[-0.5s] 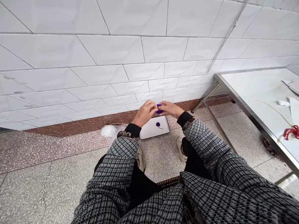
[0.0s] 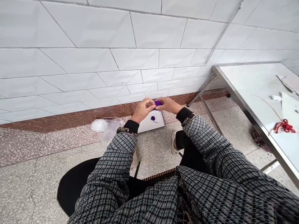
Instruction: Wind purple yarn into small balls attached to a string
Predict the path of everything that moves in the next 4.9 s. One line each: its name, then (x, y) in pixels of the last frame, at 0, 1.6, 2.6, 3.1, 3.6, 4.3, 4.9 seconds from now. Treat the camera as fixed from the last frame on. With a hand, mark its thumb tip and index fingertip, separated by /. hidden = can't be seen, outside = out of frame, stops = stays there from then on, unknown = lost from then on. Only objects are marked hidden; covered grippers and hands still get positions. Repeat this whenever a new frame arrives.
large purple yarn ball: (157, 104) (164, 101) (138, 103) (145, 101) (157, 89) (160, 100) (160, 105)
small purple yarn ball: (153, 118) (153, 118) (135, 132) (135, 135) (138, 132) (140, 132) (141, 129)
left hand: (156, 106)/(154, 107) (158, 123)/(157, 122) (134, 97)/(130, 93) (140, 97)/(138, 93) (154, 101)/(155, 103) (154, 97)/(154, 100) (157, 104)/(157, 106)
right hand: (155, 109)/(154, 105) (164, 101)/(163, 99) (139, 101)/(136, 101) (144, 99)/(143, 97) (156, 90)/(155, 85) (161, 103)/(158, 98) (159, 107)/(159, 103)

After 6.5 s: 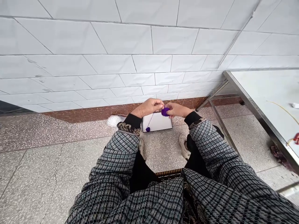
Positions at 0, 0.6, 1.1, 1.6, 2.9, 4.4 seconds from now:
large purple yarn ball: (165, 111) (175, 93) (166, 111) (174, 94) (168, 107) (172, 92)
small purple yarn ball: (148, 129) (152, 129) (152, 129) (151, 129) (145, 129) (144, 124)
left hand: (163, 107)/(163, 110) (167, 115)/(166, 118) (161, 103)/(161, 106) (166, 114)/(166, 117) (163, 108)/(164, 111) (164, 109)/(164, 112)
right hand: (165, 113)/(166, 108) (175, 91)/(178, 92) (167, 113)/(166, 109) (172, 94)/(175, 90) (167, 110)/(166, 105) (172, 92)/(173, 89)

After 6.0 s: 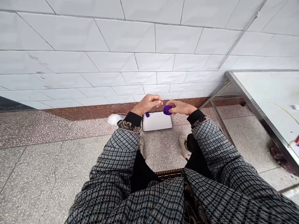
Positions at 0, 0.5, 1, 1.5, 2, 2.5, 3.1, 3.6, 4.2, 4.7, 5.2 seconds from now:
large purple yarn ball: (167, 110) (177, 93) (167, 114) (174, 97) (170, 105) (176, 95) (171, 98) (172, 103) (176, 92) (168, 106) (172, 100)
small purple yarn ball: (148, 114) (151, 119) (157, 126) (155, 126) (159, 127) (148, 126) (146, 125) (149, 123) (151, 120) (154, 118) (154, 114)
left hand: (162, 102)/(162, 106) (168, 112)/(167, 115) (163, 105)/(163, 108) (169, 113)/(168, 116) (162, 103)/(162, 105) (167, 111)/(167, 114) (164, 104)/(163, 106) (167, 110)/(167, 112) (168, 112)/(167, 115) (164, 104)/(163, 107) (167, 111)/(166, 114)
right hand: (168, 113)/(167, 107) (176, 91)/(180, 91) (169, 116)/(165, 110) (172, 97)/(176, 94) (172, 106)/(169, 100) (174, 96)/(178, 94) (171, 100)/(170, 94) (171, 106)/(171, 100) (175, 91)/(179, 91) (170, 108)/(168, 101) (171, 101)/(175, 96)

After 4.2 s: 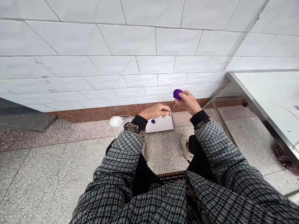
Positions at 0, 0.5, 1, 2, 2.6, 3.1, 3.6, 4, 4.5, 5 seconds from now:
large purple yarn ball: (178, 94) (170, 107) (174, 101) (169, 111) (176, 94) (173, 98) (168, 99) (169, 104) (170, 92) (159, 111)
small purple yarn ball: (153, 121) (156, 120) (156, 116) (158, 119) (166, 118) (171, 118) (162, 121) (161, 121) (166, 120) (163, 124)
left hand: (170, 114)/(169, 117) (165, 105)/(164, 108) (168, 113)/(168, 116) (167, 108)/(166, 110) (170, 113)/(168, 117) (166, 109)/(164, 111) (166, 119)/(164, 122) (163, 106)/(161, 107) (166, 110)/(164, 114) (153, 102)/(153, 105)
right hand: (176, 93)/(180, 92) (172, 110)/(170, 102) (172, 102)/(176, 98) (169, 113)/(167, 108) (174, 94)/(179, 92) (175, 100)/(174, 94) (167, 102)/(170, 97) (171, 106)/(168, 99) (169, 93)/(172, 90) (161, 113)/(158, 108)

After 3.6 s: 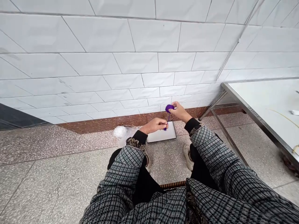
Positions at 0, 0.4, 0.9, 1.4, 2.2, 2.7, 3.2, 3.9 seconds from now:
large purple yarn ball: (170, 109) (171, 113) (171, 103) (162, 120) (166, 120) (173, 100) (165, 121) (169, 109)
small purple yarn ball: (165, 129) (164, 129) (168, 128) (165, 132) (161, 131) (163, 129) (164, 127) (162, 123)
left hand: (169, 127)/(166, 129) (165, 115)/(163, 116) (168, 119)/(167, 122) (156, 112)/(156, 115) (162, 113)/(162, 116) (167, 120)/(166, 123) (161, 114)/(161, 117) (166, 121)/(165, 124)
right hand: (168, 111)/(171, 106) (172, 114)/(169, 109) (170, 103)/(173, 101) (164, 122)/(161, 117) (168, 122)/(164, 118) (172, 98)/(175, 98) (167, 123)/(163, 119) (168, 110)/(168, 106)

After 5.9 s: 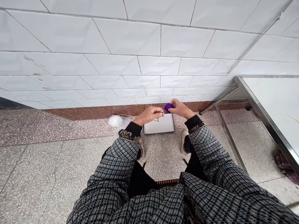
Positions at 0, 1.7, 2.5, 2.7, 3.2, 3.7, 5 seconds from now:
large purple yarn ball: (169, 108) (172, 101) (170, 99) (169, 102) (166, 110) (169, 108) (164, 112)
left hand: (163, 115)/(162, 118) (166, 121)/(165, 123) (165, 117)/(164, 120) (164, 117)/(164, 120) (161, 109)/(161, 112) (164, 114)/(164, 117) (160, 110)/(160, 112)
right hand: (168, 110)/(170, 105) (170, 102)/(174, 99) (170, 100)/(171, 95) (167, 104)/(171, 99) (167, 112)/(165, 106) (167, 109)/(170, 104) (167, 114)/(166, 107)

